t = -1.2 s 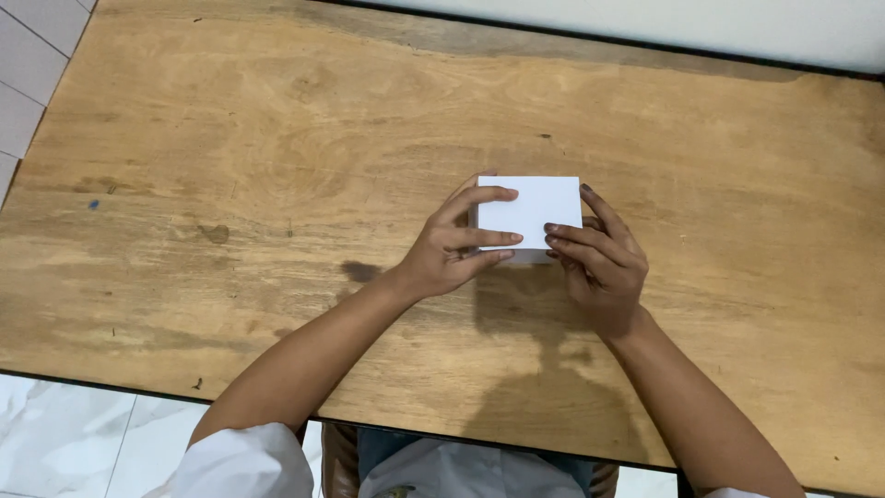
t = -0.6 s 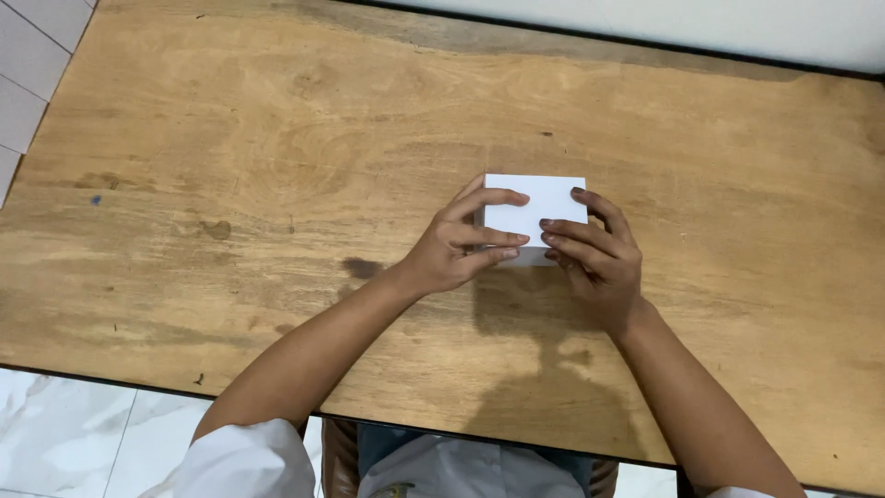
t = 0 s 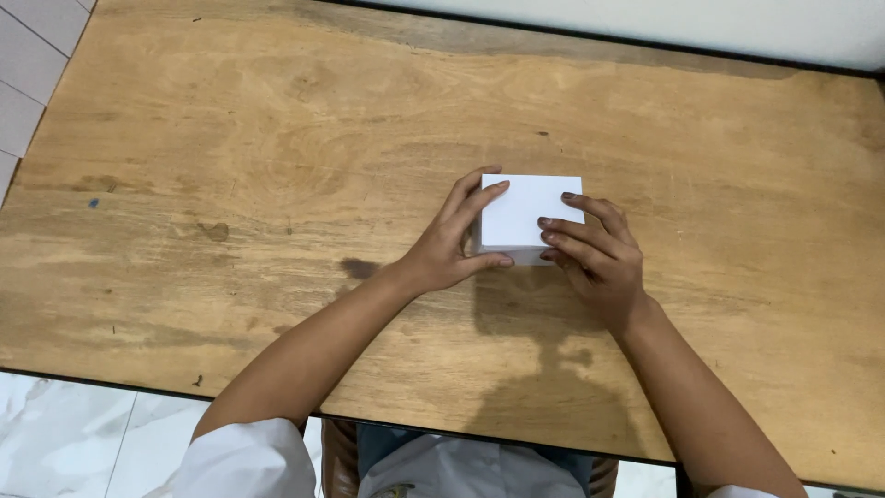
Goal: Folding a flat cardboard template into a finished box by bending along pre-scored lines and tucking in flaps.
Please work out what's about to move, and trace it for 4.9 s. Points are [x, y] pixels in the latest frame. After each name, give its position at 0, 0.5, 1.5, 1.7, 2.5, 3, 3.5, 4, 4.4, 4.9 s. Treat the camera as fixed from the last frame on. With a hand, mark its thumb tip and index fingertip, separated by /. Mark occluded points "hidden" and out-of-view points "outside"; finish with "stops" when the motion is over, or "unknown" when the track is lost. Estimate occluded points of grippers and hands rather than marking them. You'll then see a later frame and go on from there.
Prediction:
white cardboard box: [530, 217] [535, 224] [534, 209] [539, 235] [526, 201] [535, 244] [513, 224] [522, 221] [521, 218] [544, 206]
left hand: [511, 261]/[509, 183] [517, 269]/[517, 192] [508, 259]/[510, 211] [502, 239]/[509, 218] [503, 232]/[502, 219] [491, 222]/[498, 206] [524, 273]/[526, 255] [519, 263]/[528, 255] [491, 224]/[509, 218] [511, 265]/[517, 234]
right hand: [542, 249]/[540, 236] [550, 250]/[542, 247] [572, 231]/[564, 227] [599, 232]/[571, 217] [554, 242]/[552, 224] [598, 256]/[593, 205] [542, 253]/[542, 245] [538, 256]/[537, 252] [551, 246]/[539, 232] [551, 241]/[549, 237]

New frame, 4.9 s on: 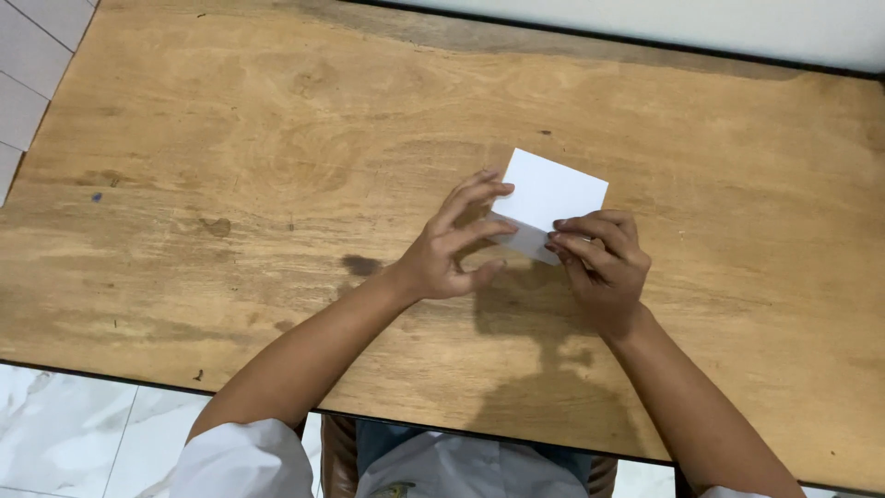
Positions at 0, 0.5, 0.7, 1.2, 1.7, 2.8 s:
white cardboard box: [546, 205] [535, 212] [533, 212] [514, 217] [514, 233] [470, 190]
left hand: [513, 263]/[519, 233] [515, 243]/[518, 236] [511, 244]/[512, 237] [474, 199]/[479, 197] [507, 266]/[518, 227] [413, 167]/[430, 166]
right hand: [553, 239]/[551, 235] [549, 238]/[549, 236] [556, 241]/[558, 227] [553, 242]/[570, 206] [557, 250]/[549, 241] [503, 238]/[505, 200]

